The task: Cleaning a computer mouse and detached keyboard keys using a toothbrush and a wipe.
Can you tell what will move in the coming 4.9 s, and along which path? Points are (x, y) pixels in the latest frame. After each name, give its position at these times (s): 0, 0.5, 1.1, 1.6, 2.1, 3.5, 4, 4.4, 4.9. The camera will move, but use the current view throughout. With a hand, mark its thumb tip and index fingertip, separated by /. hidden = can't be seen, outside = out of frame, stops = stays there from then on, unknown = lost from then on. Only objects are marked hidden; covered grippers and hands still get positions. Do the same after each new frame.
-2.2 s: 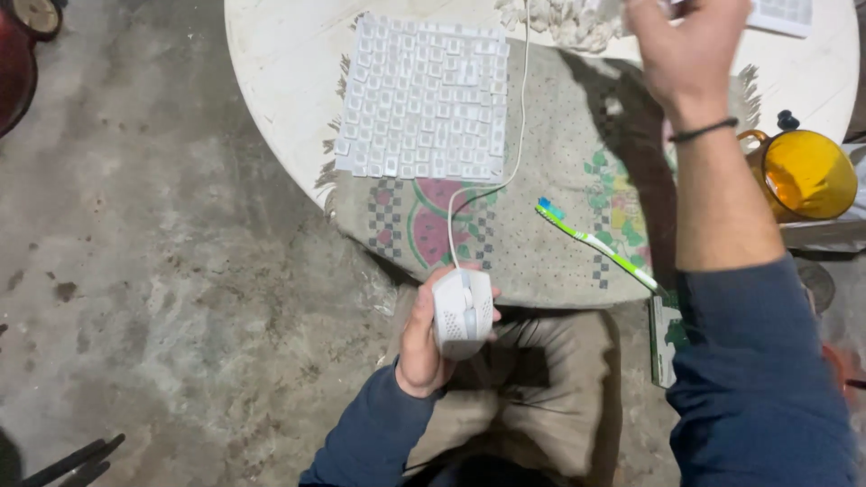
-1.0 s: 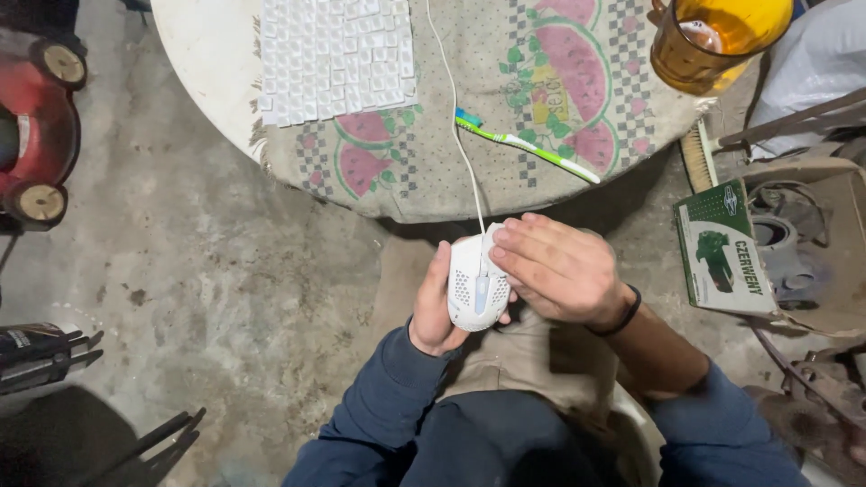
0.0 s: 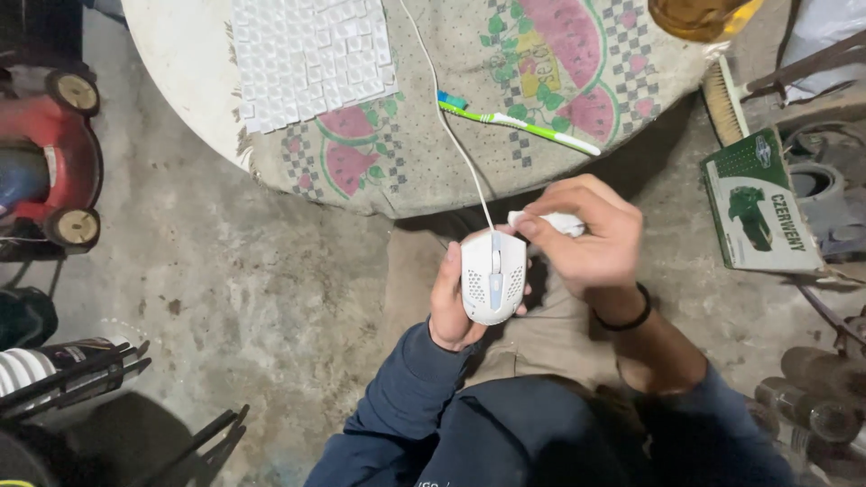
white wired computer mouse: (492, 276) (466, 256) (479, 265) (485, 266) (469, 259) (486, 263) (484, 258) (490, 276) (498, 280)
crumpled white wipe: (547, 223) (504, 303) (513, 287) (524, 297) (514, 300) (493, 304) (472, 269) (512, 237) (496, 237)
left hand: (446, 241)/(507, 231) (420, 237)/(475, 206) (430, 249)/(478, 215) (432, 251)/(481, 216) (418, 251)/(462, 211) (443, 247)/(475, 201) (461, 266)/(476, 210) (450, 268)/(476, 210) (486, 294)/(493, 240)
right hand: (524, 226)/(537, 214) (483, 296)/(496, 283) (486, 276)/(495, 265) (499, 285)/(504, 276) (492, 287)/(499, 278) (497, 320)/(489, 322) (501, 287)/(473, 272) (539, 241)/(531, 226) (513, 255)/(502, 231)

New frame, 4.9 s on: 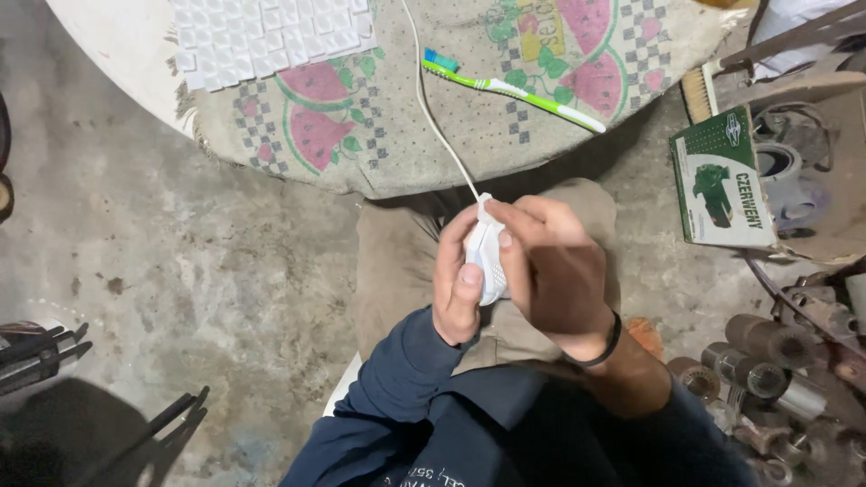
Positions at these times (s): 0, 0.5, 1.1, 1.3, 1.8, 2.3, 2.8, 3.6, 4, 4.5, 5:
white wired computer mouse: (486, 257) (488, 254) (481, 267) (458, 263) (471, 257) (417, 256) (428, 248) (433, 242) (435, 239) (453, 243) (463, 233)
crumpled white wipe: (487, 211) (522, 235) (510, 232) (495, 260) (517, 236) (475, 283) (479, 273) (458, 285) (485, 288) (494, 281) (502, 274)
left hand: (475, 274)/(479, 214) (507, 281)/(464, 206) (433, 272)/(481, 213) (398, 268)/(464, 226) (416, 248)/(448, 215) (356, 239)/(425, 206) (365, 233)/(440, 194) (367, 235)/(439, 188) (373, 234)/(442, 187) (392, 235)/(461, 199) (402, 228)/(450, 184)
right hand: (506, 231)/(494, 205) (541, 262)/(515, 244) (530, 241)/(523, 221) (506, 269)/(503, 249) (528, 256)/(531, 228) (481, 294)/(480, 278) (484, 282)/(479, 272) (472, 305)/(457, 293) (470, 286)/(477, 264) (490, 257)/(501, 255) (497, 280)/(512, 265)

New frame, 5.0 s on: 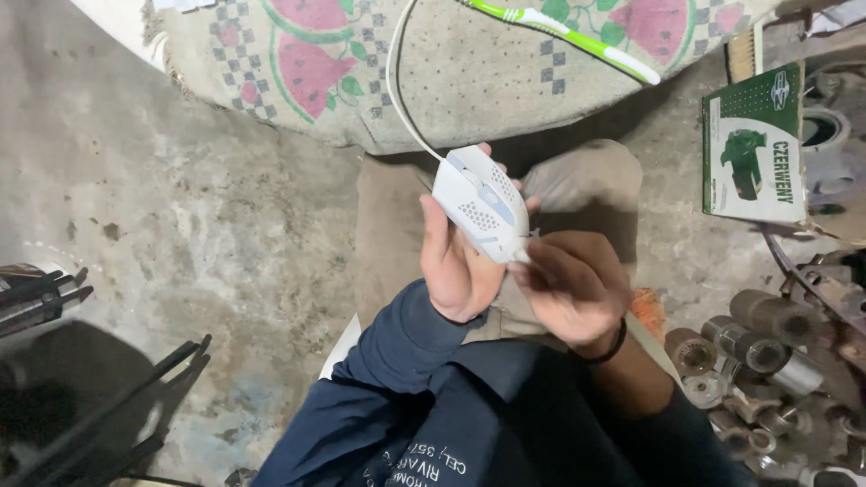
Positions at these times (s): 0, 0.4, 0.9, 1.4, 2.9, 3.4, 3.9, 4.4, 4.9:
white wired computer mouse: (482, 203) (485, 197) (489, 196) (483, 205) (488, 216) (487, 219) (489, 210) (481, 219) (484, 237)
crumpled white wipe: (524, 252) hidden hidden hidden hidden hidden hidden (457, 266) (510, 199)
left hand: (415, 194)/(471, 147) (452, 198)/(483, 154) (485, 204)/(472, 150) (460, 200)/(461, 162) (442, 207)/(498, 153) (428, 205)/(495, 148) (420, 186)/(493, 150) (439, 198)/(489, 138) (430, 235)/(496, 151)
right hand: (516, 258)/(536, 244) (504, 227)/(502, 210) (514, 240)/(496, 227) (505, 259)/(500, 252) (489, 288)/(471, 272) (480, 301)/(452, 294) (479, 317)/(443, 303) (480, 292)/(444, 265) (532, 212)/(522, 190)

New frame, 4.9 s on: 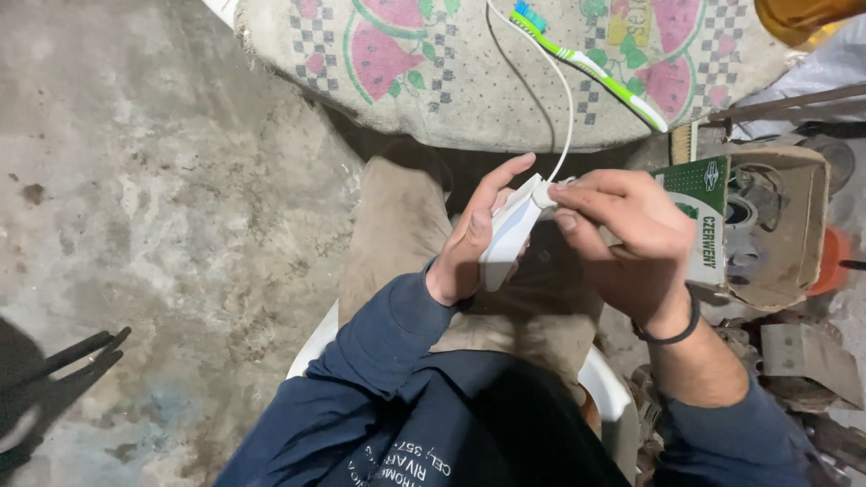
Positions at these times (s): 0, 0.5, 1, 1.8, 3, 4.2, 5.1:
white wired computer mouse: (513, 230) (516, 232) (515, 228) (496, 233) (466, 225) (494, 229) (504, 221)
crumpled white wipe: (548, 195) (535, 231) (524, 254) (553, 255) (497, 262) (515, 278) (525, 250)
left hand: (475, 215)/(526, 159) (492, 230)/(515, 159) (499, 227)/(505, 156) (463, 215)/(510, 163) (411, 201)/(468, 166) (457, 209)/(495, 165) (506, 246)/(493, 176)
right hand: (563, 211)/(564, 186) (548, 244)/(550, 229) (542, 270)/(541, 258) (571, 263)/(570, 251) (502, 272)/(516, 265) (506, 297)/(525, 290) (518, 261)/(535, 262)

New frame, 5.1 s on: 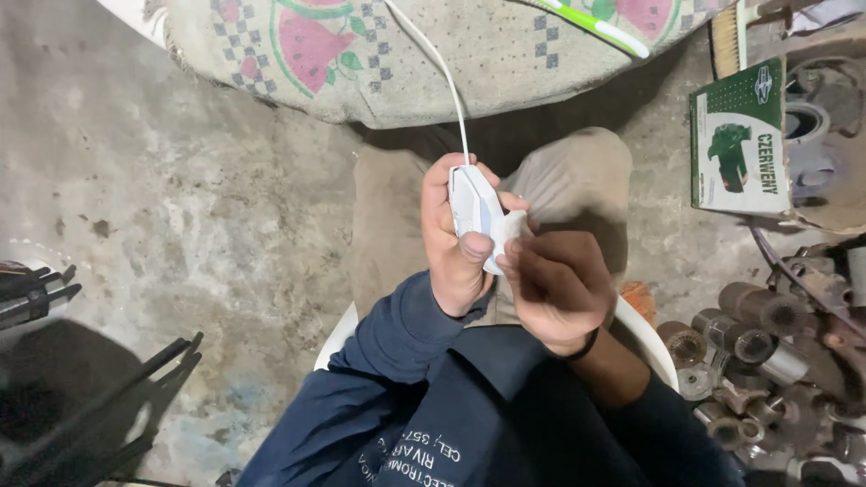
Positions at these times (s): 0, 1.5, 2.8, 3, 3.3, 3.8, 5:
white wired computer mouse: (476, 211) (486, 208) (484, 186) (493, 183) (484, 179) (486, 164) outside
crumpled white wipe: (505, 238) (485, 254) (464, 259) (457, 255) (456, 257) (505, 224) hidden
left hand: (473, 242)/(464, 160) (396, 198)/(475, 148) (378, 180)/(449, 131) (381, 180)/(453, 130) (375, 178)/(441, 127) (358, 193)/(421, 103) (403, 175)/(383, 150)
right hand: (502, 250)/(514, 251) (503, 258)/(510, 241) (475, 283)/(459, 273) (474, 240)/(461, 229) (477, 284)/(467, 265) (447, 230)/(487, 154) outside

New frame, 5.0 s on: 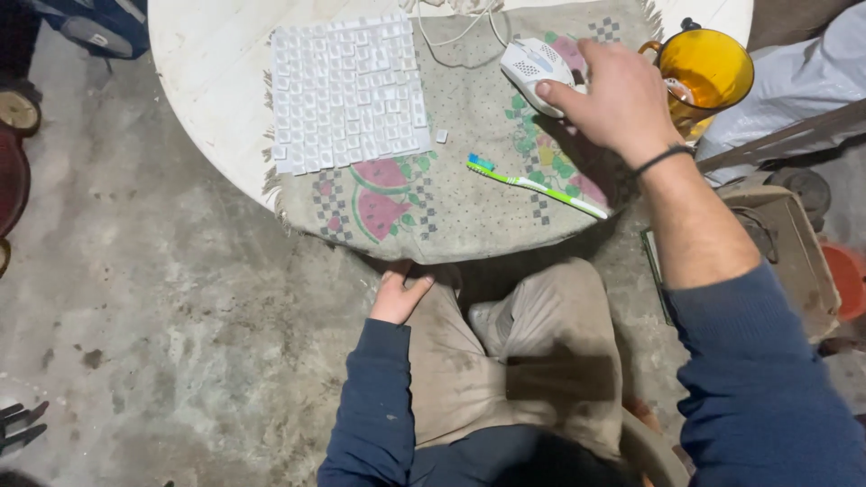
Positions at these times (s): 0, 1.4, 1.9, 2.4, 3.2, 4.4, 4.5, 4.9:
white wired computer mouse: (539, 76) (535, 158) (535, 158) (535, 158) (531, 132) (528, 171) (531, 171) (541, 158)
left hand: (430, 280)/(411, 261) (329, 270)/(326, 263) outside outside outside (528, 30)/outside (528, 28)/(465, 1) (535, 23)/outside
right hand: (543, 92)/(579, 50) outside outside outside outside outside outside outside

